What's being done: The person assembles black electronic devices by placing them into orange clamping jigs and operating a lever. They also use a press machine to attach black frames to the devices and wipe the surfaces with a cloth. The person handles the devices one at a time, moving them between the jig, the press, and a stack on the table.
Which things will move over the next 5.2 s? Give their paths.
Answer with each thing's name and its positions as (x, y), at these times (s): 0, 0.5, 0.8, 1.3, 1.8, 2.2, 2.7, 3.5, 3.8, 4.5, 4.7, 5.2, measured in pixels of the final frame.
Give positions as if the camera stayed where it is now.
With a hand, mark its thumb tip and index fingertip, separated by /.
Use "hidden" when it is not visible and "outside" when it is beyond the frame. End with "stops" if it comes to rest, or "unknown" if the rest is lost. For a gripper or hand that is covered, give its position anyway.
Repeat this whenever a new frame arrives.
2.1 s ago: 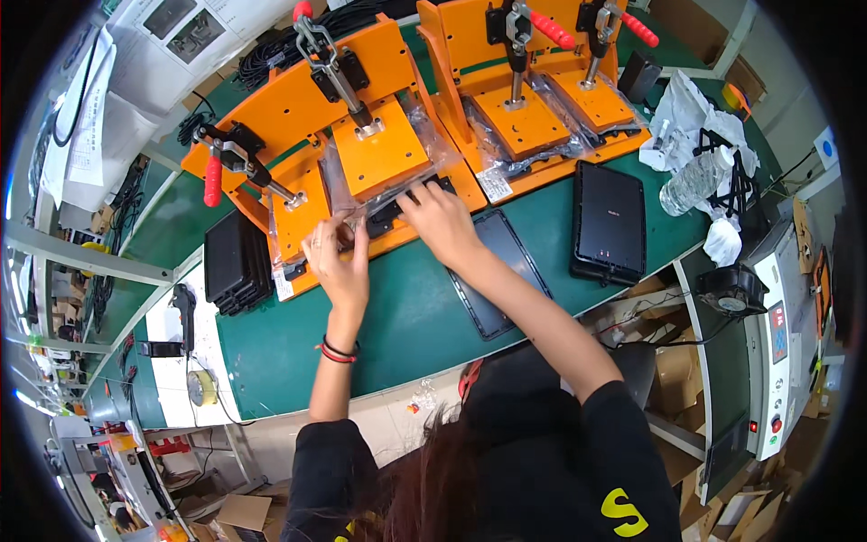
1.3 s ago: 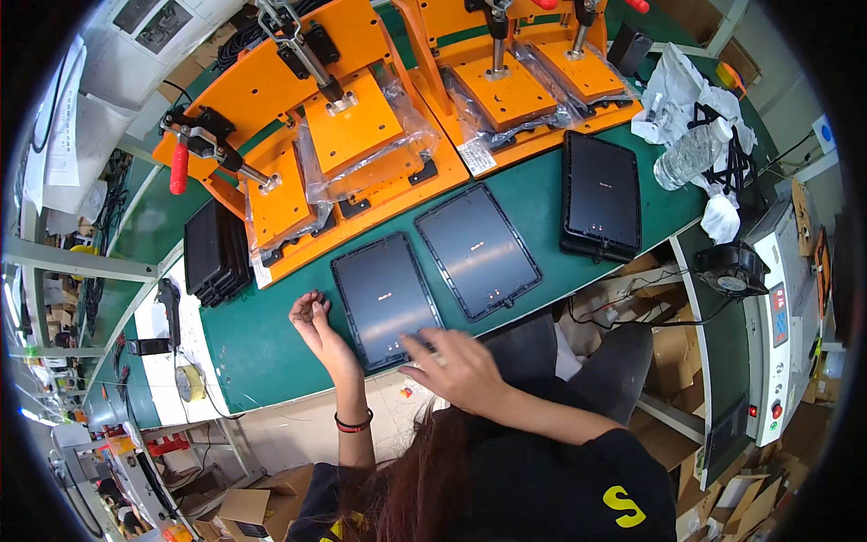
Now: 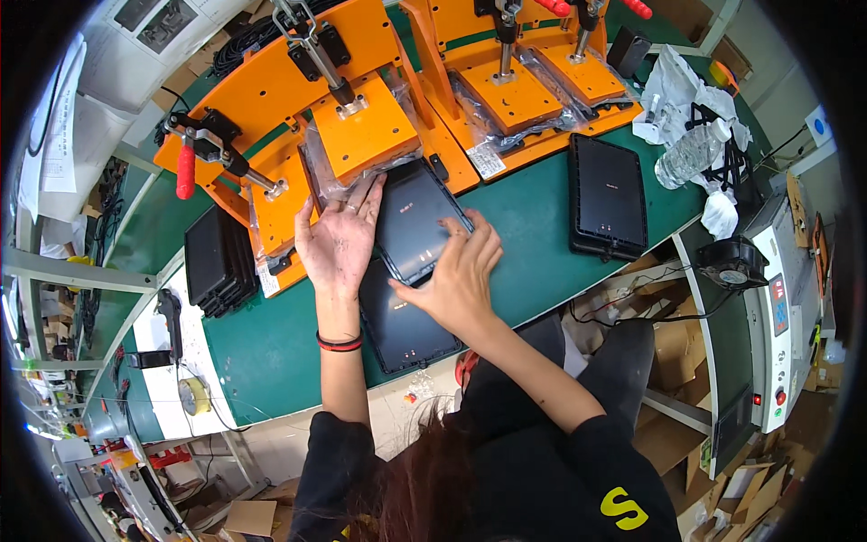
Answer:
black tablet-shaped housing: (417, 221) (423, 210) (428, 218) (453, 232) (428, 160) (408, 179) (408, 179) (408, 179) (408, 179) hidden hidden hidden
red-handled toggle clamp lever: outside outside outside outside outside outside outside outside outside outside outside (335, 55)
clear plastic film: (373, 176) (378, 172) (374, 176) (380, 174) (377, 170) (369, 180) (372, 173) (379, 180) (380, 176) (391, 187) stops
left hand: (308, 198)/(354, 169) (354, 178)/(379, 156) (370, 179)/(388, 164) (359, 162)/(373, 143) (345, 162)/(370, 144) (304, 188)/(318, 174) (312, 158)/(310, 137) (323, 172)/(313, 138) (361, 190)/(338, 172) (327, 343)/(287, 327) (298, 370)/(267, 360) (325, 338)/(313, 325)
right hand: (404, 277)/(448, 215) (385, 263)/(429, 205) (388, 278)/(431, 224) (412, 296)/(457, 242) (390, 190)/(410, 161) (412, 136)/(418, 141) (433, 141)/(432, 133) (448, 170)/(438, 153) (431, 190)/(419, 166) outside outside (278, 32)/outside

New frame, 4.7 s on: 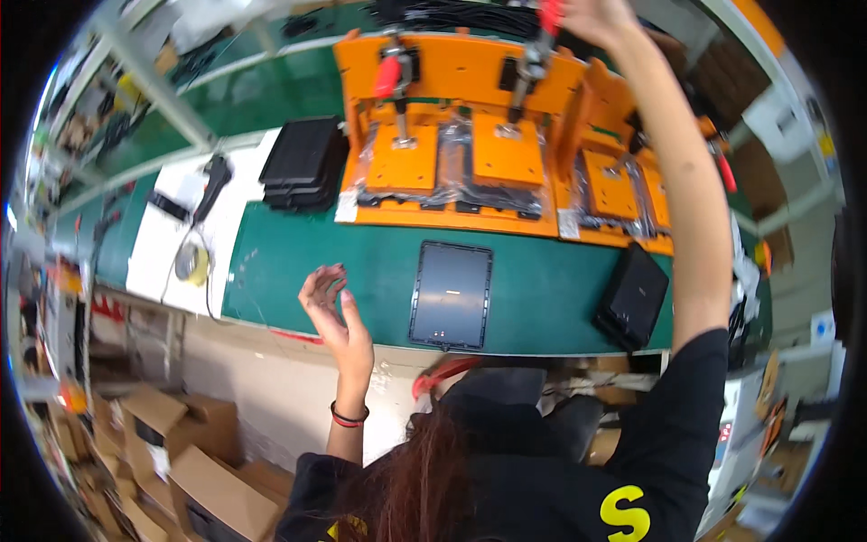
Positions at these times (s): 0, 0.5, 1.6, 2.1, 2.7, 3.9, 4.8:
black tablet-shaped housing: (451, 294) (451, 294) (492, 289) (588, 348) (626, 368) (679, 285) (611, 274)
red-handled toggle clamp lever: (550, 14) (542, 90) stops
left hand: (345, 293)/(323, 269) (374, 282)/(369, 265) (469, 322)/(460, 273) (509, 452)/(492, 391) (587, 362)/(576, 301) (664, 236)/(659, 236) (645, 273)/(628, 207)
right hand: outside (522, 45)/(550, 23) (475, 310)/(542, 270) (626, 385)/(572, 302) (651, 416)/(612, 319) (688, 295)/(693, 268) (630, 522)/(637, 506)

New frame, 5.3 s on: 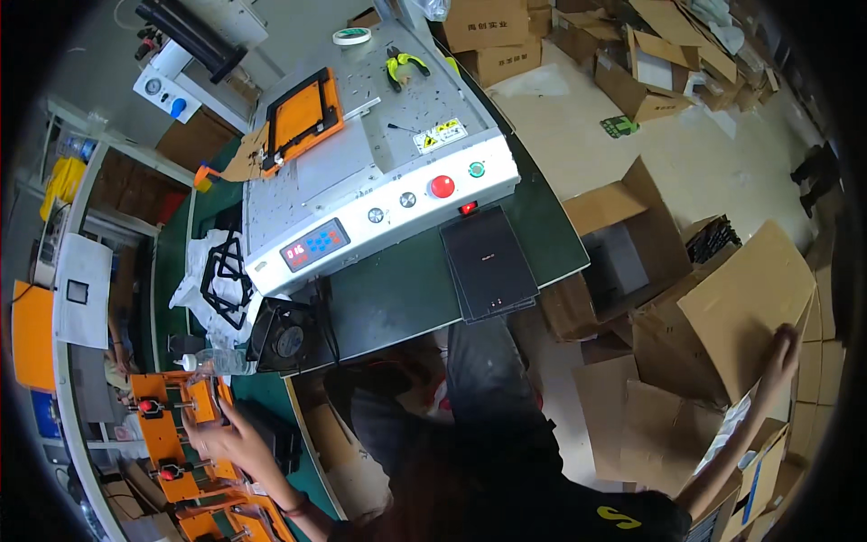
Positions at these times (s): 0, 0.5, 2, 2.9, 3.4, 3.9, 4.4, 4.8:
black rectangular plastic frame: (301, 115) (305, 136) (229, 370) (220, 427) (231, 449) (239, 451) stops
black rectangular plastic frame: hidden hidden hidden (313, 133) (306, 137) (292, 149) stops
left hand: (219, 398)/(178, 408) (271, 139)/(267, 124) (212, 410)/(208, 381) (222, 474)/(216, 450) (233, 490)/(226, 468) (241, 493)/(235, 471) stops
right hand: (787, 332)/(783, 325) (773, 389)/(773, 382) unknown

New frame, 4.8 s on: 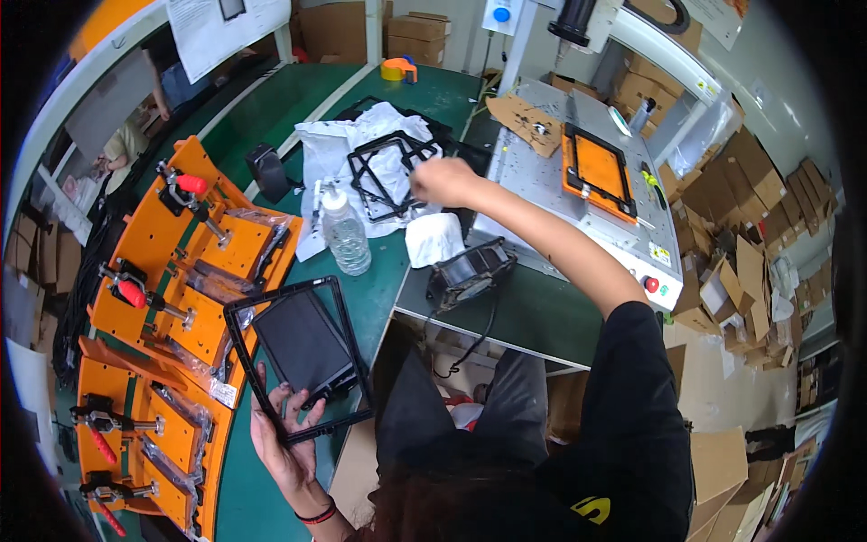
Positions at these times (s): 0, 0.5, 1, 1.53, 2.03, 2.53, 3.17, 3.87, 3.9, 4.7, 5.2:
black rectangular plastic frame: (298, 359) (304, 366) (296, 365) (290, 372) (288, 366) (276, 371) (286, 356) (282, 361) (282, 360) (402, 305) (599, 433)
small piece of white wiping cloth: hidden hidden hidden (400, 133) (417, 121) (443, 110) (545, 87) (501, 89) (484, 90) hidden hidden
left hand: (255, 416)/(257, 376) (254, 409)/(262, 372) (253, 405)/(259, 371) (246, 415)/(252, 381) (253, 410)/(254, 377) (245, 419)/(243, 387) (253, 405)/(249, 371) (252, 409)/(250, 379) (252, 410)/(250, 379) (345, 358)/(352, 311) (548, 424)/(562, 403)
right hand: (423, 181)/(425, 179) (423, 131)/(419, 120) (415, 143)/(410, 135) (400, 139)/(400, 129) (413, 114)/(418, 112) (444, 106)/(450, 97) (569, 84)/(573, 82) (513, 82)/(511, 82) (496, 85)/(495, 84) (652, 313)/(676, 302) (667, 428)/(636, 348)

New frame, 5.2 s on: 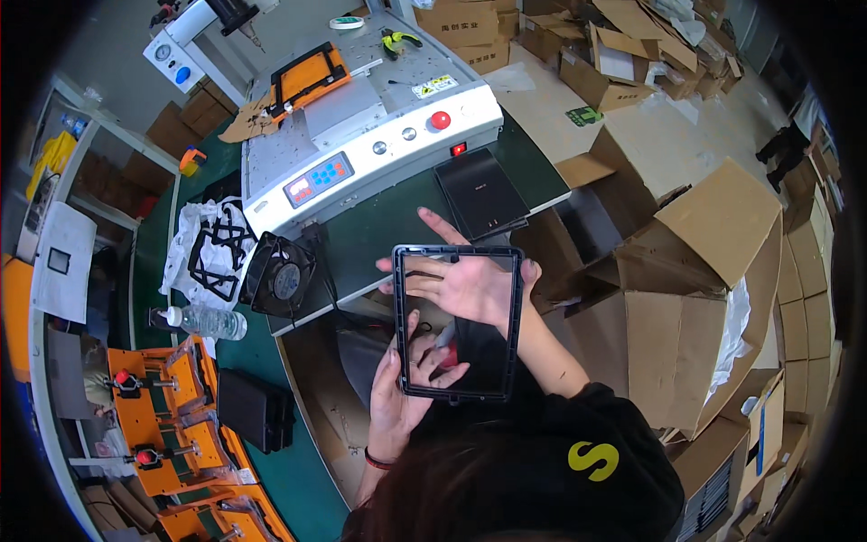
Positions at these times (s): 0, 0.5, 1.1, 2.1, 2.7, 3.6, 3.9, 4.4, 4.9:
black rectangular plastic frame: (457, 322) (408, 365) (346, 330) (339, 332) (338, 344) (322, 434) (310, 511) outside (310, 527)
black flat back panel: (481, 194) (481, 194) (403, 275) (343, 328) (340, 344) (326, 430) (312, 508) outside (312, 523)
left hand: (384, 354)/(420, 311) (346, 383)/(456, 323) (310, 371)/(346, 288) (308, 372)/(345, 286) (303, 392)/(337, 297) (314, 482)/(307, 415) outside/(273, 492) outside/(281, 540) outside
right hand: (541, 258)/(418, 208) (465, 232)/(489, 182) (444, 326)/(440, 260) (386, 380)/(376, 311) (400, 395)/(376, 353) (309, 407)/(280, 343) (361, 493)/(300, 461) (343, 541)/(322, 541) (346, 520)/(330, 521)

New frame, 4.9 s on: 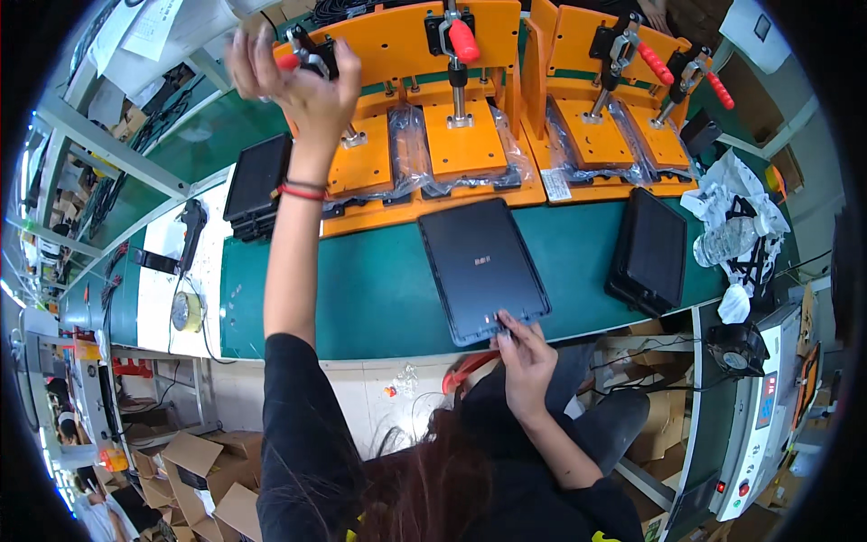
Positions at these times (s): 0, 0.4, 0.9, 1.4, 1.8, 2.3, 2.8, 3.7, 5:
red-handled toggle clamp lever: (287, 62) outside stops
black rectangular plastic frame: (484, 271) (407, 244) (362, 196) (352, 189) (350, 189) (358, 187) (364, 188) (359, 186) (458, 289)
black flat back panel: (484, 271) (407, 244) (362, 196) (352, 189) (350, 189) (358, 187) (364, 188) (359, 186) (458, 289)
left hand: (340, 42)/(265, 26) outside (290, 267)/(288, 257) (324, 205)/(302, 191) (307, 190)/(289, 183) (284, 175)/(294, 171) (279, 164)/(290, 162) (282, 151)/(305, 149) (289, 123)/(305, 109)
right hand: (497, 340)/(500, 316) (416, 308)/(416, 283) (357, 217)/(355, 198) (346, 211)/(342, 194) (350, 203)/(348, 184) (338, 191)/(340, 183) (343, 184)/(336, 202) (345, 179)/(335, 197) (462, 342)/(436, 347)

